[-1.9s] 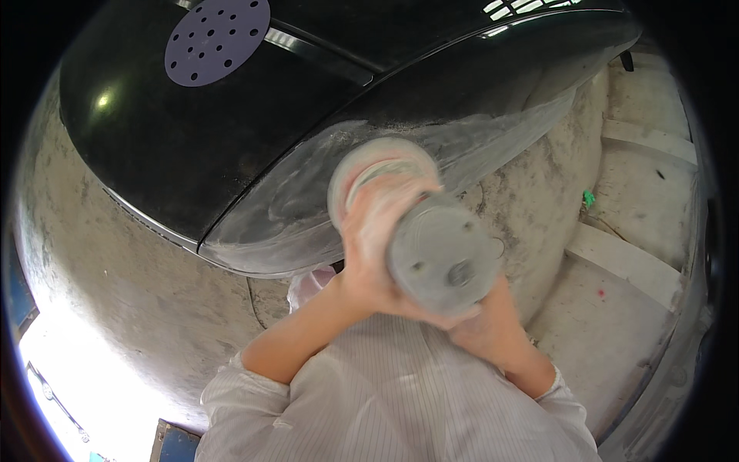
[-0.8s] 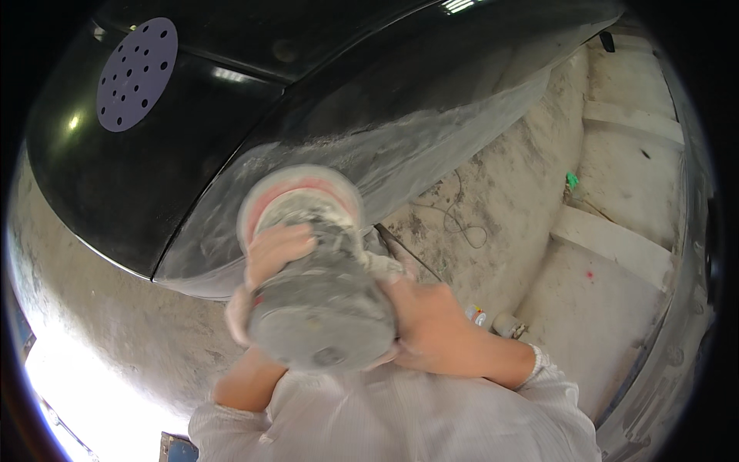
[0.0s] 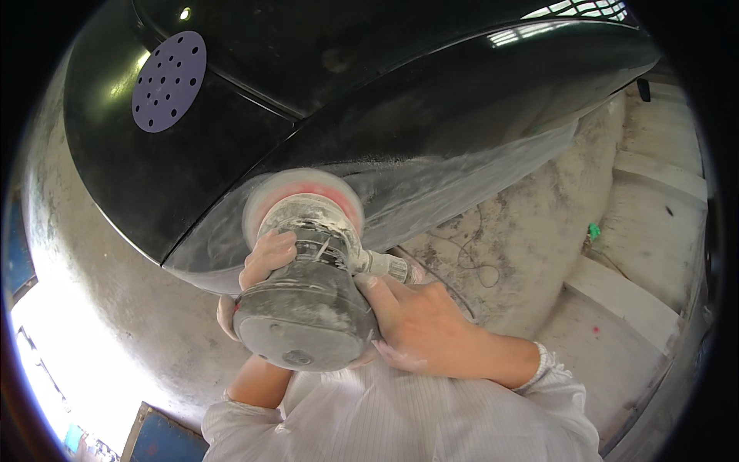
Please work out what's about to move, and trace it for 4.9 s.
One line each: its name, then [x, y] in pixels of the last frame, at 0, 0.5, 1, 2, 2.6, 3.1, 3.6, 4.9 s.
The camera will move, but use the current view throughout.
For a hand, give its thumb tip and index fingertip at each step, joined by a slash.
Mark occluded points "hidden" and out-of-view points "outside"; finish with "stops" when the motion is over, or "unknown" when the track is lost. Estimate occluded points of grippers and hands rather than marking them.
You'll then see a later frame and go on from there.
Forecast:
gray electric orbital sander with red pad: [308, 268] [306, 261] [298, 228] [287, 236] [435, 143] [569, 62] [378, 141] [330, 178]
left hand: [331, 283]/[272, 246] [333, 291]/[275, 230] [344, 317]/[219, 201] [327, 274]/[239, 196] [502, 243]/[408, 29] [634, 161]/outside [486, 265]/[402, 79] [395, 194]/[314, 110]
right hand: [376, 338]/[369, 279] [357, 343]/[372, 274] [357, 324]/[381, 262] [342, 325]/[353, 254] [455, 275]/[486, 202] [571, 170]/[577, 152] [443, 257]/[468, 177] [410, 277]/[412, 199]

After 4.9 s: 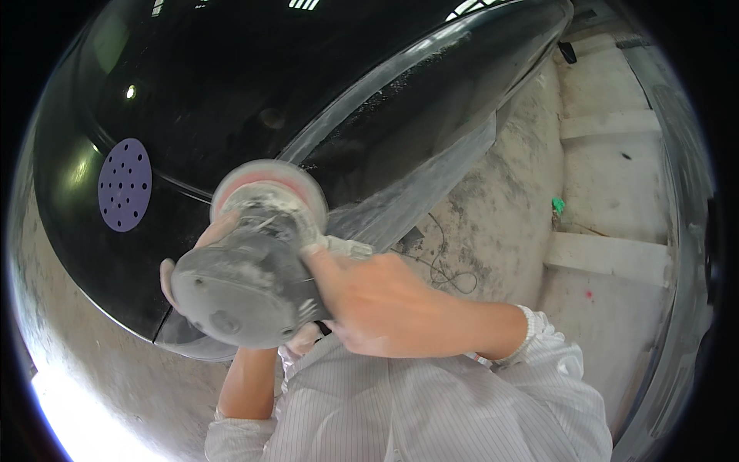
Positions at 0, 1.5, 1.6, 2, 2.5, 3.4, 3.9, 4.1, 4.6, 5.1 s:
gray electric orbital sander with red pad: [254, 254] [363, 182] [360, 184] [349, 189] [277, 234] [417, 136] [404, 149] [341, 219] [377, 192] [399, 163]
left hand: [306, 253]/[228, 210] [435, 249]/[348, 167] [428, 252]/[339, 177] [421, 253]/[323, 181] [347, 296]/[227, 235] [491, 185]/[418, 115] [473, 191]/[404, 137] [403, 220]/[323, 214] [437, 244]/[358, 199] [461, 226]/[392, 152]
right hand: [339, 313]/[322, 252] [385, 244]/[413, 175] [385, 249]/[408, 178] [371, 249]/[396, 181] [310, 293]/[331, 235] [443, 195]/[458, 155] [443, 215]/[441, 153] [411, 269]/[390, 200] [425, 257]/[416, 187] [427, 248]/[436, 176]

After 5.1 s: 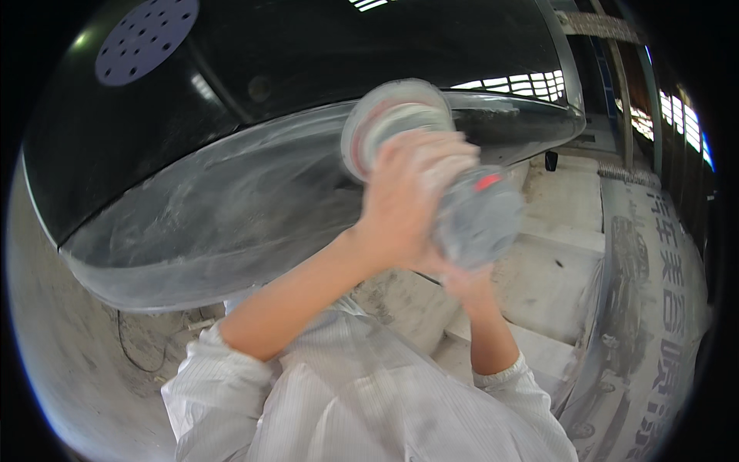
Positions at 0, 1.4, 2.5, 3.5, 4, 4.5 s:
gray electric orbital sander with red pad: [436, 176] [512, 135] [464, 171] [515, 187] [541, 150] [510, 137]
left hand: [477, 252]/[468, 162] [541, 194]/[514, 110] [480, 246]/[465, 159] [508, 242]/[534, 174] [557, 207]/[533, 108] [534, 150]/[470, 80]
right hand: [414, 265]/[443, 205] [490, 208]/[490, 163] [462, 248]/[468, 209] [482, 239]/[494, 213] [504, 208]/[522, 189] [492, 213]/[510, 183]

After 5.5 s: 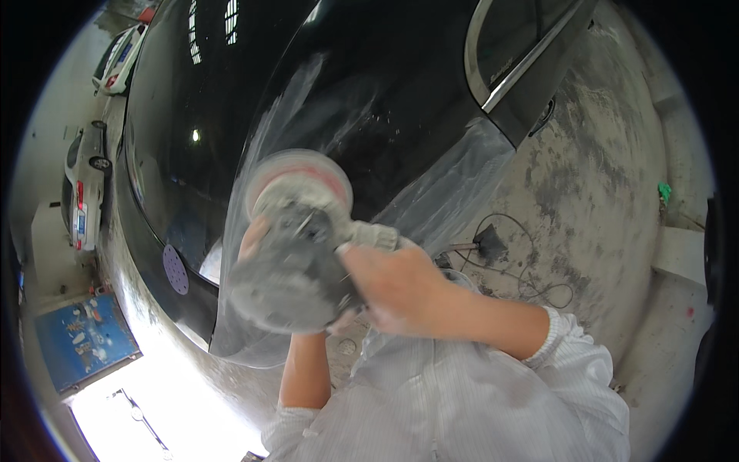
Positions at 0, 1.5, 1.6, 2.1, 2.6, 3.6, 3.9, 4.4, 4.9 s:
gray electric orbital sander with red pad: [294, 240] [436, 132] [468, 125] [271, 155] [447, 117] [473, 135] [471, 133] [477, 133] [449, 115]
left hand: [305, 266]/[247, 214] [471, 210]/[441, 100] [494, 204]/[483, 86] [280, 229]/[205, 124] [494, 206]/[451, 80] [509, 207]/[501, 111] [516, 201]/[497, 105] [512, 200]/[503, 108] [496, 190]/[455, 86]
right hand: [371, 302]/[352, 258] [435, 228]/[442, 184] [448, 220]/[455, 185] [332, 256]/[324, 205] [434, 215]/[454, 162] [469, 202]/[468, 161] [469, 206]/[463, 165] [476, 204]/[469, 175] [456, 199]/[463, 161]

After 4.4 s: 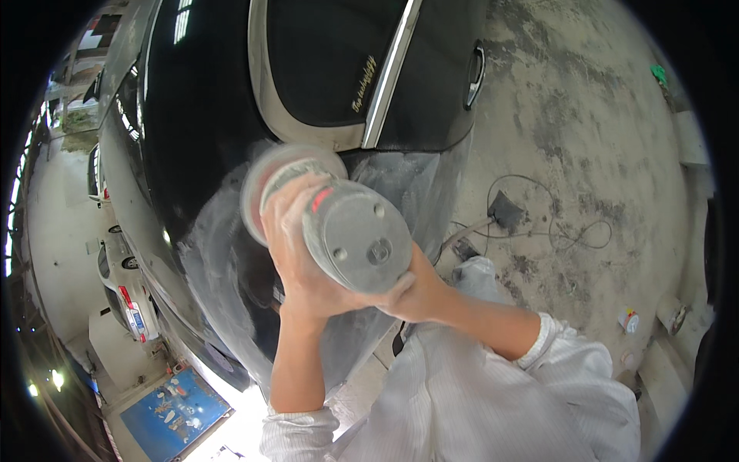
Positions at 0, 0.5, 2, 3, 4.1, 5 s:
gray electric orbital sander with red pad: [329, 219] [272, 246] [291, 251] [332, 220] [347, 213] [337, 241]
left hand: [399, 273]/[322, 194] [343, 302]/[254, 222] [347, 298]/[280, 224] [375, 258]/[334, 198] [385, 234]/[348, 177] [351, 247]/[322, 210]
right hand: [364, 289]/[356, 252] [324, 310]/[317, 271] [331, 324]/[322, 280] [355, 298]/[334, 245] [382, 294]/[362, 243] [372, 320]/[354, 271]

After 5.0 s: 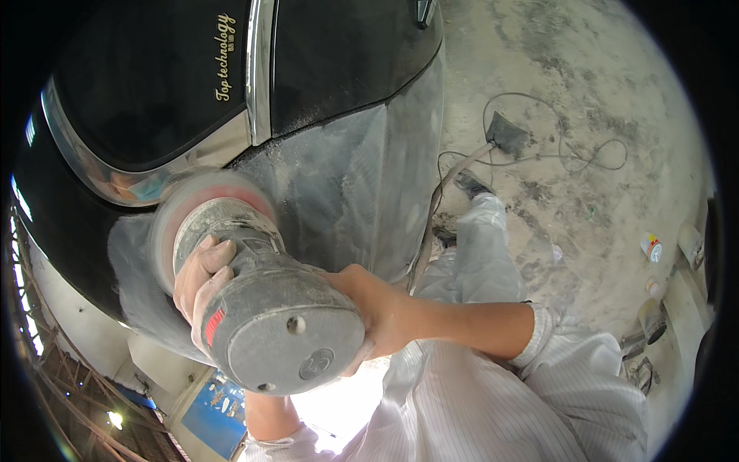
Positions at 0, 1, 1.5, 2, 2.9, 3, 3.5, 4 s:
gray electric orbital sander with red pad: [256, 289] [276, 375] [284, 395] [288, 402] [284, 399] [285, 399] [285, 391] [280, 387]
left hand: [272, 296]/[217, 265] [287, 383]/[263, 386] [294, 403]/[269, 411] [296, 410]/[273, 420] [288, 409]/[268, 414] [287, 408]/[268, 413] [293, 409]/[272, 406] [289, 414]/[261, 406]
right hand: [329, 366]/[295, 310] [329, 419]/[298, 379] [328, 425]/[305, 396] [328, 417]/[315, 401] [328, 413]/[312, 398] [327, 412]/[310, 397] [334, 418]/[305, 390] [334, 405]/[312, 383]

